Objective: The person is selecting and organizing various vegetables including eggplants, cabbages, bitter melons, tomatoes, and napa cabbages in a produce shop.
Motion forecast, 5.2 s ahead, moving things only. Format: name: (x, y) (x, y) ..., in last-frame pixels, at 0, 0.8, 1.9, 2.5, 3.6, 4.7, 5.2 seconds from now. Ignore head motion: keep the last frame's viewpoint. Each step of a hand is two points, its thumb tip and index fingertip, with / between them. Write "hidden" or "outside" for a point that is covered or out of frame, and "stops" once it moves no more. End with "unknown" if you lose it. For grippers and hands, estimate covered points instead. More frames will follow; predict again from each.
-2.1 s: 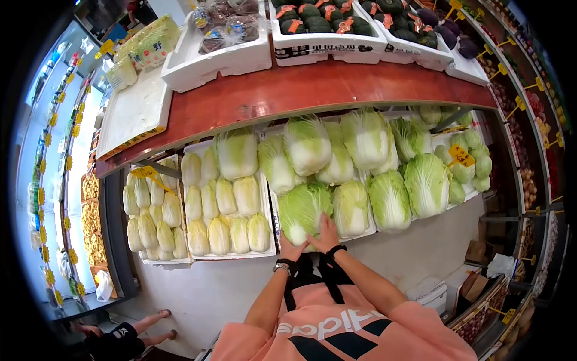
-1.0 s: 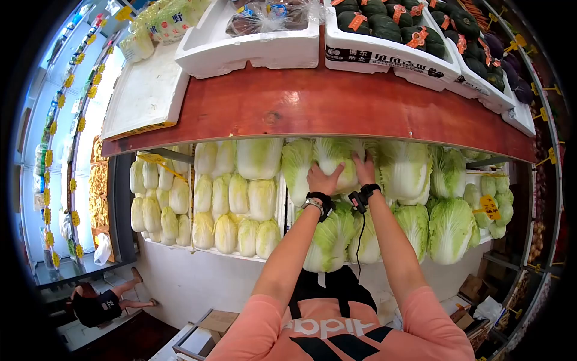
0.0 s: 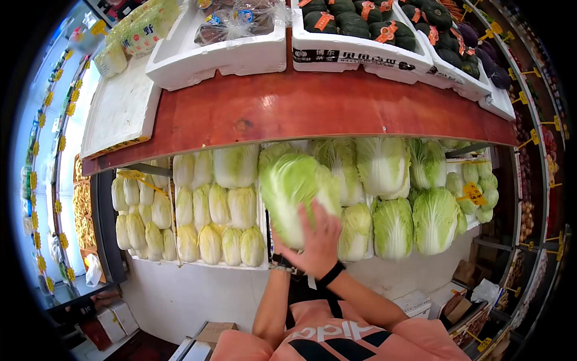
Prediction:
large green-white napa cabbage: (300, 197) (312, 255) (391, 271) (383, 268) (376, 272) (365, 279) hidden
pale green napa cabbage: (273, 158) (273, 158) (286, 175) (291, 174) (300, 172) stops
left hand: (273, 218)/(294, 206) (283, 277)/(284, 261) (286, 188)/(266, 189) (283, 186)/(280, 193) (283, 177)/(289, 184) (284, 173)/(295, 176) (283, 173)/(294, 175)
right hand: (287, 243)/(303, 208) (342, 257)/(330, 251) (391, 281)/(379, 277) (383, 275)/(372, 271) (375, 276)/(365, 274) (372, 281)/(362, 277) unknown

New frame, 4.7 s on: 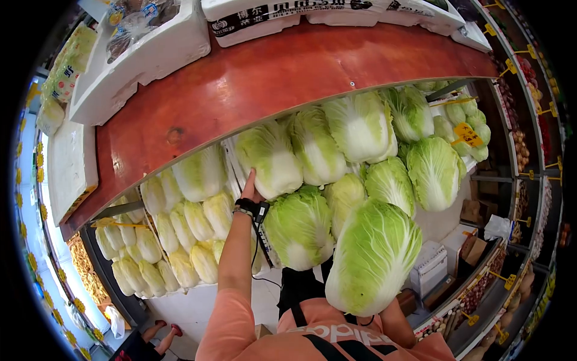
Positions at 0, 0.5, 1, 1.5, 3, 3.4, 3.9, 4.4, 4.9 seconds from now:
large green-white napa cabbage: (374, 257) hidden hidden hidden hidden hidden hidden hidden (317, 194)
pale green napa cabbage: (270, 160) (268, 160) (267, 161) (269, 154) (253, 154) stops
leafy green napa cabbage: (299, 228) (299, 228) (299, 228) (299, 228) (299, 228) (299, 228) (299, 225) (287, 233) (306, 237)
left hand: (253, 167)/(267, 166) (252, 167)/(265, 165) (248, 168)/(259, 165) (247, 158)/(254, 161) (252, 169)/(230, 168) (266, 206)/(242, 197) (328, 247)/(301, 223) (299, 254)/(268, 235) (312, 214)/(296, 204)

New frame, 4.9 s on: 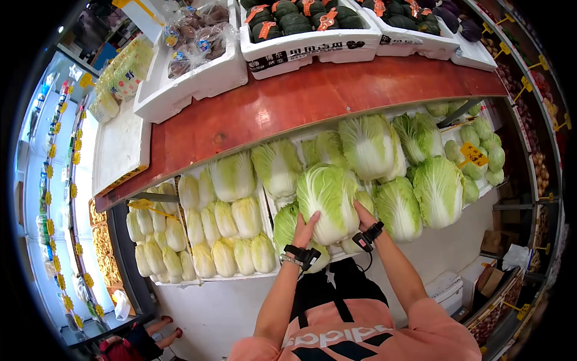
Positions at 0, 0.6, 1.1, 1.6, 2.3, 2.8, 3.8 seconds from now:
large green-white napa cabbage: (327, 202) (322, 185) (313, 185) stops
left hand: (318, 213)/(308, 207) (304, 189)/(306, 192) (290, 188)/(298, 192) (302, 239)/(290, 226) (311, 265)/(301, 249) (343, 274)/(328, 258) (407, 251)/(396, 238)
right hand: (353, 200)/(343, 200) (345, 181)/(336, 182) (327, 179)/(332, 176) (354, 202)/(356, 189) (389, 301)/(394, 291) (412, 318)/(415, 312) (453, 280)/(454, 274)

